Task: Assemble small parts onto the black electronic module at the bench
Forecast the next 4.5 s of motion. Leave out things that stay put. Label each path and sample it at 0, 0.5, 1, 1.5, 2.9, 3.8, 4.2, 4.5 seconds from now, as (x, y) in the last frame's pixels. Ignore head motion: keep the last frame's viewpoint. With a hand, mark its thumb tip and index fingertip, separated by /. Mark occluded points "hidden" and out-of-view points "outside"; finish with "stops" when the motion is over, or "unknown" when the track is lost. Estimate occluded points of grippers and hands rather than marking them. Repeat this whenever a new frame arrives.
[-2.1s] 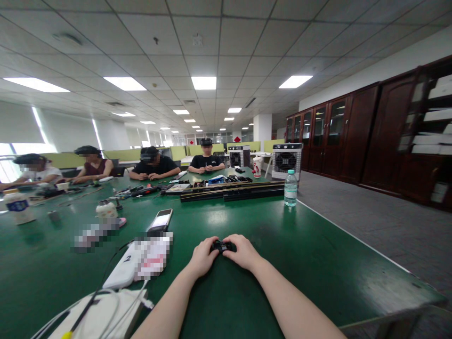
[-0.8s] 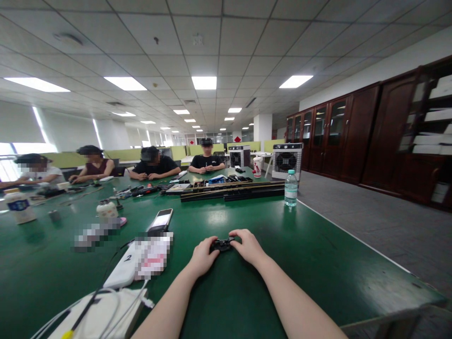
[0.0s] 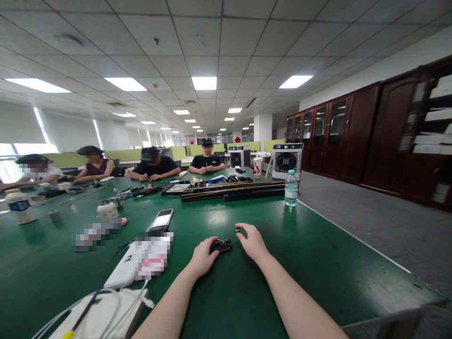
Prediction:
small dark module part: (239, 230) (238, 230) (230, 242) hidden hidden hidden hidden hidden
right hand: (239, 234)/(234, 227) (237, 234)/(234, 227) (230, 248)/(226, 241) (225, 248)/(223, 242) (227, 252)/(222, 245) (229, 249)/(224, 242) stops

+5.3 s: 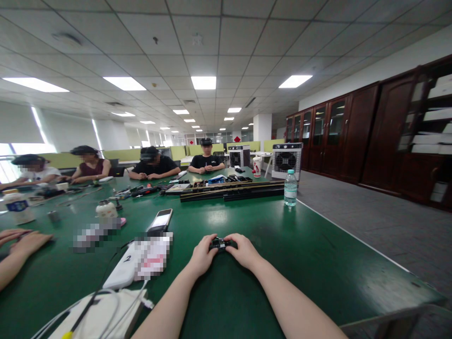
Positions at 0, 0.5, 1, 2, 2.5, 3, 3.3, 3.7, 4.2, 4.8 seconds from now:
small dark module part: hidden hidden hidden hidden hidden hidden hidden hidden (228, 243) (238, 231)
right hand: (228, 248)/(223, 241) (227, 247)/(223, 239) (227, 249)/(222, 240) (228, 247)/(223, 238) (227, 250)/(223, 240) (226, 255)/(222, 246) (226, 253)/(222, 248) (226, 253)/(222, 248) (228, 248)/(224, 244) (237, 233)/(233, 228)

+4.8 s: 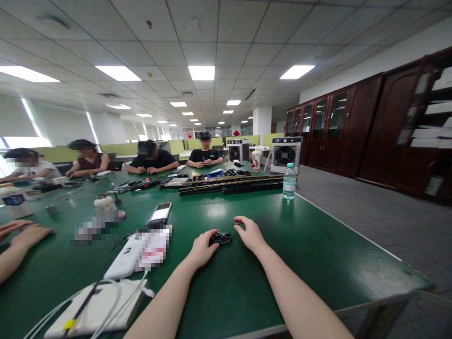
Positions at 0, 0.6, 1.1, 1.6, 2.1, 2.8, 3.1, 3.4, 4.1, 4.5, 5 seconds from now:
small dark module part: (237, 223) (243, 216) (243, 215) (241, 217) (240, 217) (247, 212) (243, 211) (238, 219) hidden hidden hidden
right hand: (236, 225)/(232, 220) (241, 219)/(239, 213) (242, 217)/(239, 212) (239, 220)/(238, 214) (238, 220)/(238, 215) (245, 214)/(244, 209) (242, 214)/(241, 210) (236, 222)/(234, 217) (222, 246)/(219, 241) (226, 246)/(220, 235) (227, 245)/(222, 234)

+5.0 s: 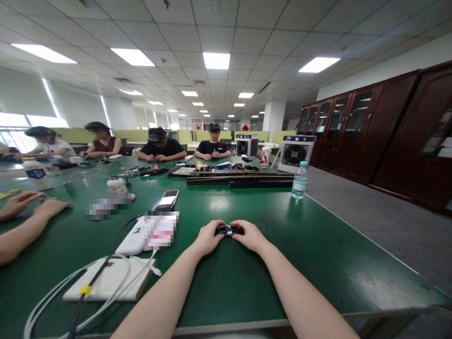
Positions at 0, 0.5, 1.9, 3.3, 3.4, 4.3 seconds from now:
small dark module part: hidden hidden hidden (239, 219) (241, 217) (245, 212)
right hand: (234, 237)/(229, 225) (234, 236)/(230, 227) (231, 237)/(227, 229) (239, 222)/(234, 217) (240, 219)/(236, 215) (245, 216)/(242, 209)

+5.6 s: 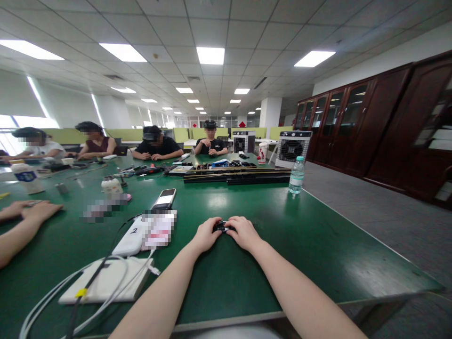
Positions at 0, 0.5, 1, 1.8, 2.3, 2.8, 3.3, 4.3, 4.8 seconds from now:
small dark module part: hidden hidden hidden hidden hidden hidden hidden (230, 222) (239, 213)
right hand: (227, 232)/(223, 227) (228, 232)/(224, 225) (228, 232)/(224, 226) (229, 232)/(225, 225) (229, 232)/(225, 226) (229, 232)/(226, 227) (229, 233)/(225, 227) (231, 225)/(228, 221) (238, 215)/(235, 210)

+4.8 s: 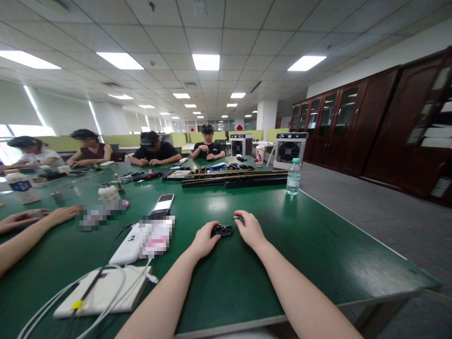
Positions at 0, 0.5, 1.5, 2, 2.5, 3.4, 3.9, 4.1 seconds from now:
small dark module part: (237, 217) (241, 213) (239, 214) (230, 226) hidden hidden hidden hidden
right hand: (236, 219)/(233, 214) (240, 216)/(237, 210) (239, 217)/(236, 210) (230, 229)/(227, 225) (226, 236)/(223, 231) (236, 228)/(228, 222) stops

